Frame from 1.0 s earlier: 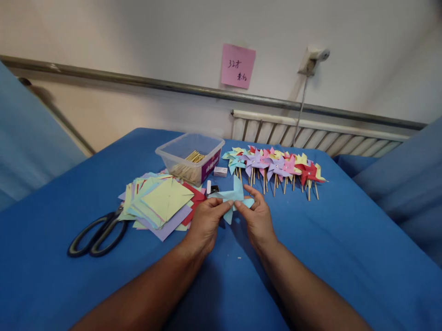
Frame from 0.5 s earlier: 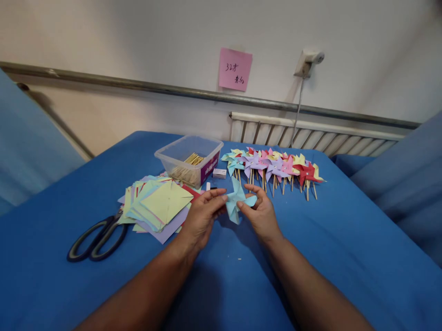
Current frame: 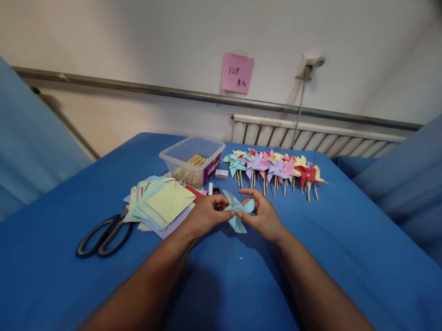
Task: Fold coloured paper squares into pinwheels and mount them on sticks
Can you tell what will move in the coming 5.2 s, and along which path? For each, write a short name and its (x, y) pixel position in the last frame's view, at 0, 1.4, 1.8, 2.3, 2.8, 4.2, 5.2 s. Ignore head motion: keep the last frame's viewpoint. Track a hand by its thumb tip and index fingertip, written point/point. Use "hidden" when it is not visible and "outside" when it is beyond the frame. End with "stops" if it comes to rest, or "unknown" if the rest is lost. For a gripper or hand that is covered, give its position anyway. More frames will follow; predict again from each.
light blue paper pinwheel: (237, 211) (197, 180) (199, 180) (200, 179) (210, 184) (224, 191) (226, 194)
left hand: (239, 213)/(230, 212) (197, 180)/(193, 184) (198, 181)/(194, 184) (200, 180)/(194, 185) (210, 184)/(204, 188) (223, 191)/(215, 193) (226, 193)/(218, 196)
right hand: (238, 214)/(240, 194) (215, 196)/(214, 193) (213, 199)/(210, 192) (220, 190)/(217, 192) (239, 218)/(235, 220) (244, 214)/(240, 210) unknown

